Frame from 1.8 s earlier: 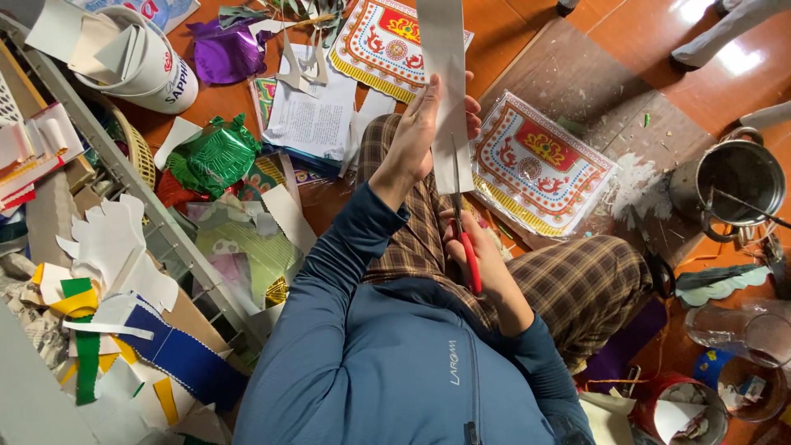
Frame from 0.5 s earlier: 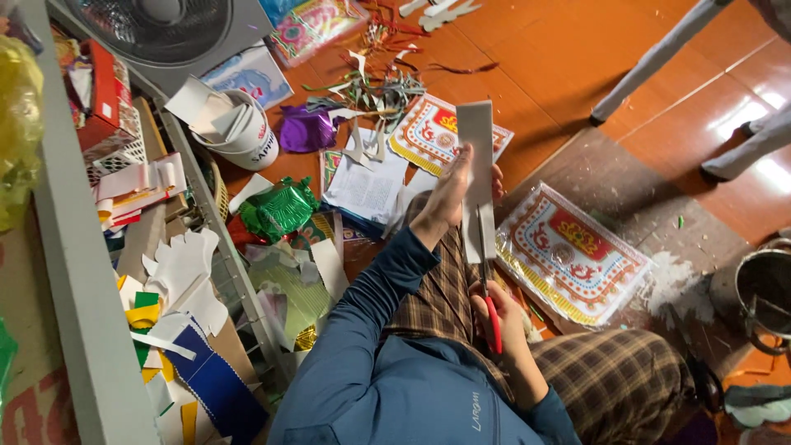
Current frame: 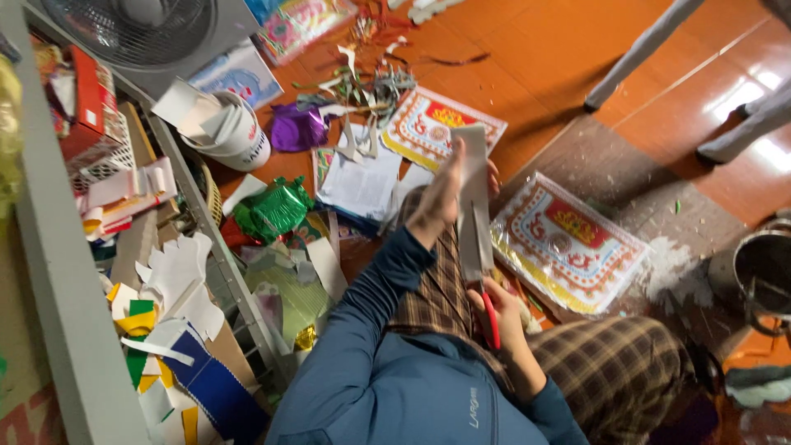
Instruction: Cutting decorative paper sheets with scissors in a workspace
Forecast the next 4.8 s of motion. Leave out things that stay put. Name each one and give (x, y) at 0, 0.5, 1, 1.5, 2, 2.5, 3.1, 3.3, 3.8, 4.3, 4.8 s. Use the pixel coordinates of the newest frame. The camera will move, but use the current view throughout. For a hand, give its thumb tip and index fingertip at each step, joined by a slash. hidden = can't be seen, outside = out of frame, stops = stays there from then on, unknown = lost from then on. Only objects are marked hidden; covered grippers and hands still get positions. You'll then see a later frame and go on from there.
red-handled scissors: (484, 290) (484, 292) (482, 298) (488, 296) (485, 301) (486, 311) (535, 292) (564, 278) (587, 279) (575, 270) (550, 266)
long folded white paper strip: (473, 200) (475, 209) (477, 223) (488, 230) (494, 234) (496, 248) (468, 221) (484, 296) (505, 297) (455, 255) (309, 264)
left hand: (456, 138)/(493, 149) (465, 155)/(499, 161) (466, 155)/(498, 162) (478, 166)/(509, 177) (483, 175)/(519, 187) (491, 187)/(526, 201) (468, 176)/(491, 185) (528, 257)/(541, 263) (552, 281)/(551, 288) (438, 253)/(439, 250) (318, 269)/(319, 267)
right hand: (467, 292)/(469, 284) (464, 290)/(462, 278) (469, 293)/(469, 291) (473, 290)/(475, 281) (466, 289)/(471, 279) (480, 274)/(482, 271) (514, 280)/(528, 268) (538, 278)/(560, 264) (561, 274)/(581, 264) (552, 270)/(566, 257) (527, 273)/(537, 258)

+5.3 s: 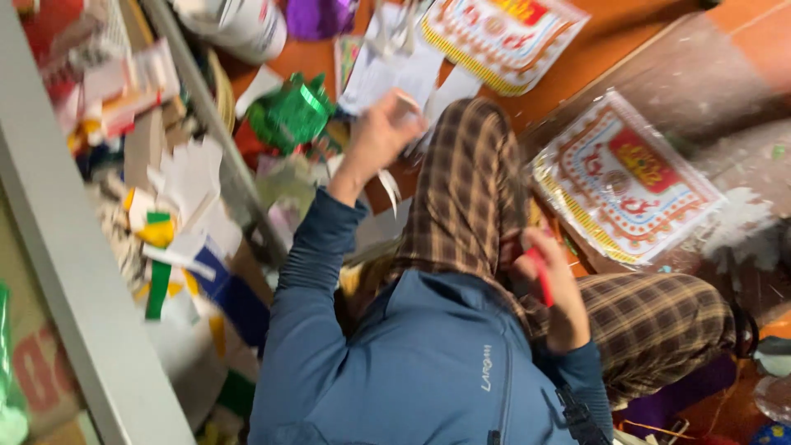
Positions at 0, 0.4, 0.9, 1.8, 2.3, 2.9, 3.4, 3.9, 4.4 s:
red-handled scissors: (534, 256) (507, 256) (510, 260) (517, 268) (598, 226) (557, 233) (512, 230) (514, 228) (523, 220)
long folded white paper strip: (395, 155) (482, 188) (483, 189) (482, 209) (503, 156) (532, 85) (525, 117) (530, 128) (550, 104)
narrow white paper strip: (354, 189) (334, 214) stops
left hand: (416, 129)/(414, 119) (502, 178)/(507, 167) (496, 182)/(506, 174) (506, 203)/(478, 207) (528, 241)/(535, 248) (537, 106)/(549, 118) (528, 89)/(551, 94) (531, 91)/(556, 103) (548, 90)/(567, 109)
right hand: (525, 258)/(523, 235) (505, 293)/(485, 256) (510, 289)/(488, 265) (518, 275)/(496, 266) (550, 236)/(584, 210) (535, 238)/(535, 216) (493, 235)/(499, 215) (491, 224)/(500, 216) (501, 220)/(507, 215)

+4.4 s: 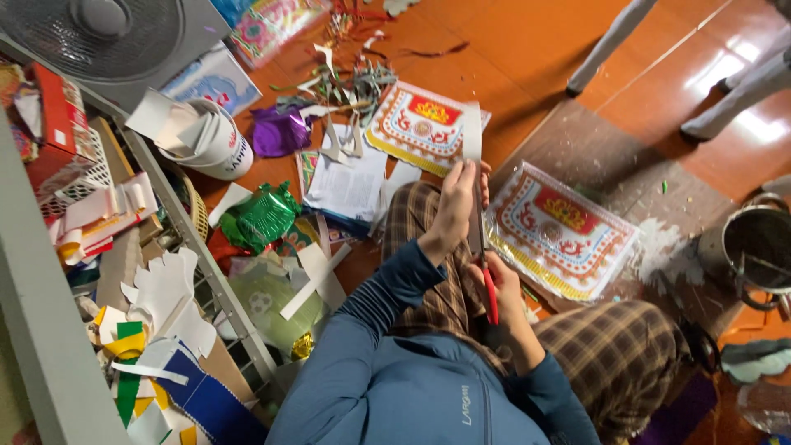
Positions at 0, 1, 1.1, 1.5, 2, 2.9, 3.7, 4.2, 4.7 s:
red-handled scissors: (484, 265) (487, 265) (486, 272) (485, 279) (493, 273) (503, 257) (529, 245) (487, 273) (483, 270)
long folded white paper strip: (473, 167) (471, 211) (471, 225) (475, 235) (484, 253) (489, 220) (519, 215) (464, 169) (480, 203)
left hand: (468, 157)/(487, 168) (464, 158)/(483, 165) (460, 154)/(479, 162) (467, 168)/(485, 175) (495, 201)/(486, 201) (496, 217)/(498, 216) (499, 231)/(499, 242) (457, 141)/(474, 151) (470, 166)/(488, 181)
right hand: (466, 268)/(471, 264) (471, 270)/(473, 261) (468, 273)/(469, 264) (462, 273)/(468, 267) (472, 269)/(476, 258) (489, 259)/(493, 248) (518, 246)/(509, 240) (472, 284)/(462, 264) (464, 272)/(470, 259)

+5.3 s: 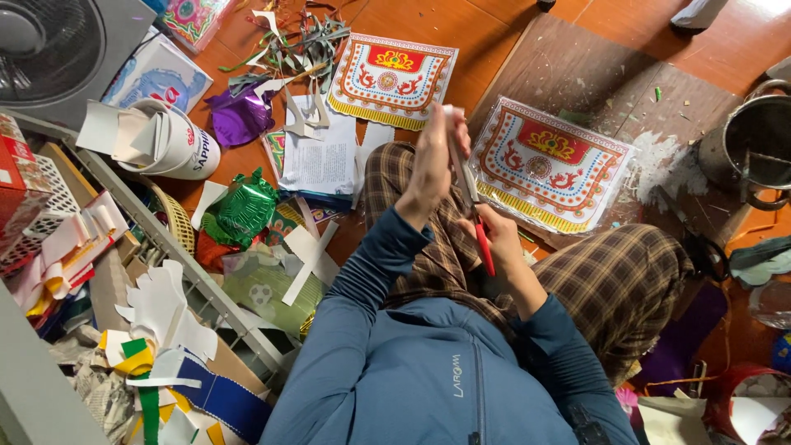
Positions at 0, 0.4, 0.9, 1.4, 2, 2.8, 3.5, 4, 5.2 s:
red-handled scissors: (476, 219) (479, 229) (479, 228) (483, 232) (483, 233) (486, 235) (490, 229) (494, 229) (604, 214)
long folded white paper strip: (459, 148) (470, 150) (474, 152) (466, 151) (454, 156) (469, 168) (484, 202) (438, 191) (422, 113)
left hand: (429, 106)/(459, 121) (442, 112)/(466, 125) (430, 115)/(468, 131) (437, 124)/(436, 116) (447, 129)/(437, 122) (462, 145)/(457, 142) (478, 166)/(474, 160) (445, 142)/(447, 133) (445, 138)/(450, 132)
right hand: (457, 224)/(466, 217) (456, 228)/(472, 230) (455, 225)/(472, 232) (459, 238)/(481, 237) (459, 239)/(481, 240) (462, 234)/(476, 231) (461, 226)/(478, 219) (470, 235)/(483, 184) (588, 214)/(597, 201)

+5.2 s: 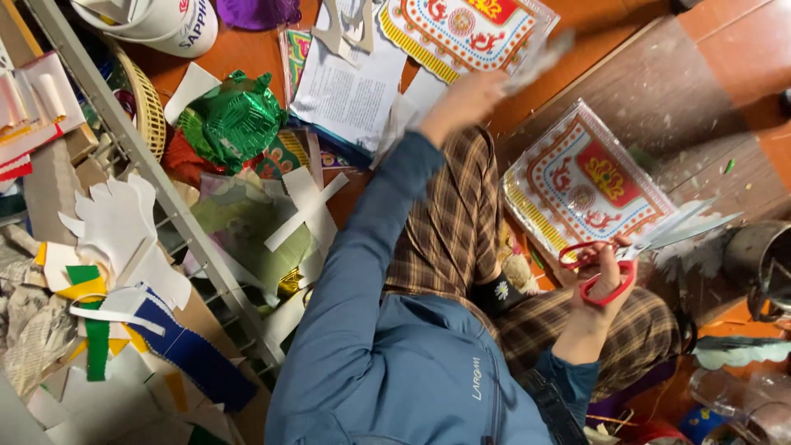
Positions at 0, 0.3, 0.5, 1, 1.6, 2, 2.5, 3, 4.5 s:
red-handled scissors: (622, 252) (621, 252) (612, 246) (600, 206) (668, 200) (652, 187) (652, 187) (639, 185) (644, 221)
long folded white paper strip: (531, 68) (478, 109) (458, 107) (302, 129) stops
narrow white paper strip: (307, 211) (307, 211) (307, 211) (287, 178) (271, 163) (193, 152) (204, 186) stops
wide white paper strip with serrated edge: (311, 210) (311, 210) (311, 210) (311, 210) (311, 210) (311, 210) (249, 192) (209, 211) (323, 211)
left hand: (500, 95)/(506, 90) (454, 116)/(455, 110) (445, 130)/(442, 118) (328, 150)/(328, 149) (292, 167)/(287, 166) (229, 147)/(232, 148) (293, 149)/(289, 158) (289, 135)/(282, 141) (345, 176)/(348, 170)
right hand: (608, 245)/(620, 236) (614, 236)/(611, 244) (609, 230)/(605, 232) (586, 204)/(595, 193) (654, 193)/(671, 192) (650, 179)/(665, 177) (653, 171)/(666, 167) (648, 152)/(655, 151) (656, 183)/(659, 184)

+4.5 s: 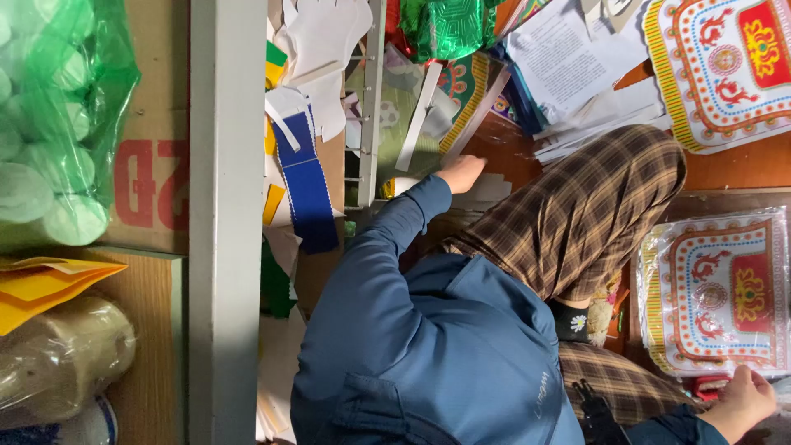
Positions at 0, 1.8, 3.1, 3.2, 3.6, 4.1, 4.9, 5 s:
red-handled scissors: (714, 387) (709, 408) (699, 382) (700, 386) (724, 391) (715, 366) (723, 357) (742, 364)
wide white paper strip with serrated edge: (476, 192) (458, 187) (458, 187) (458, 187) (458, 187) (458, 187) hidden hidden
folded yellow paper with white backing: hidden hidden outside outside (331, 3) outside (660, 202) (651, 240)
left hand: (470, 173)/(476, 170) outside (338, 15)/(338, 16) outside/(315, 6) outside outside (666, 228)/(690, 224) (672, 243)/(683, 238)
right hand: (750, 361)/(753, 364) (744, 378)/(747, 383) (725, 353)/(728, 355) (725, 359)/(727, 359) (685, 356)/(721, 374) (689, 360)/(711, 373) (721, 353)/(739, 366) (730, 350)/(747, 355)

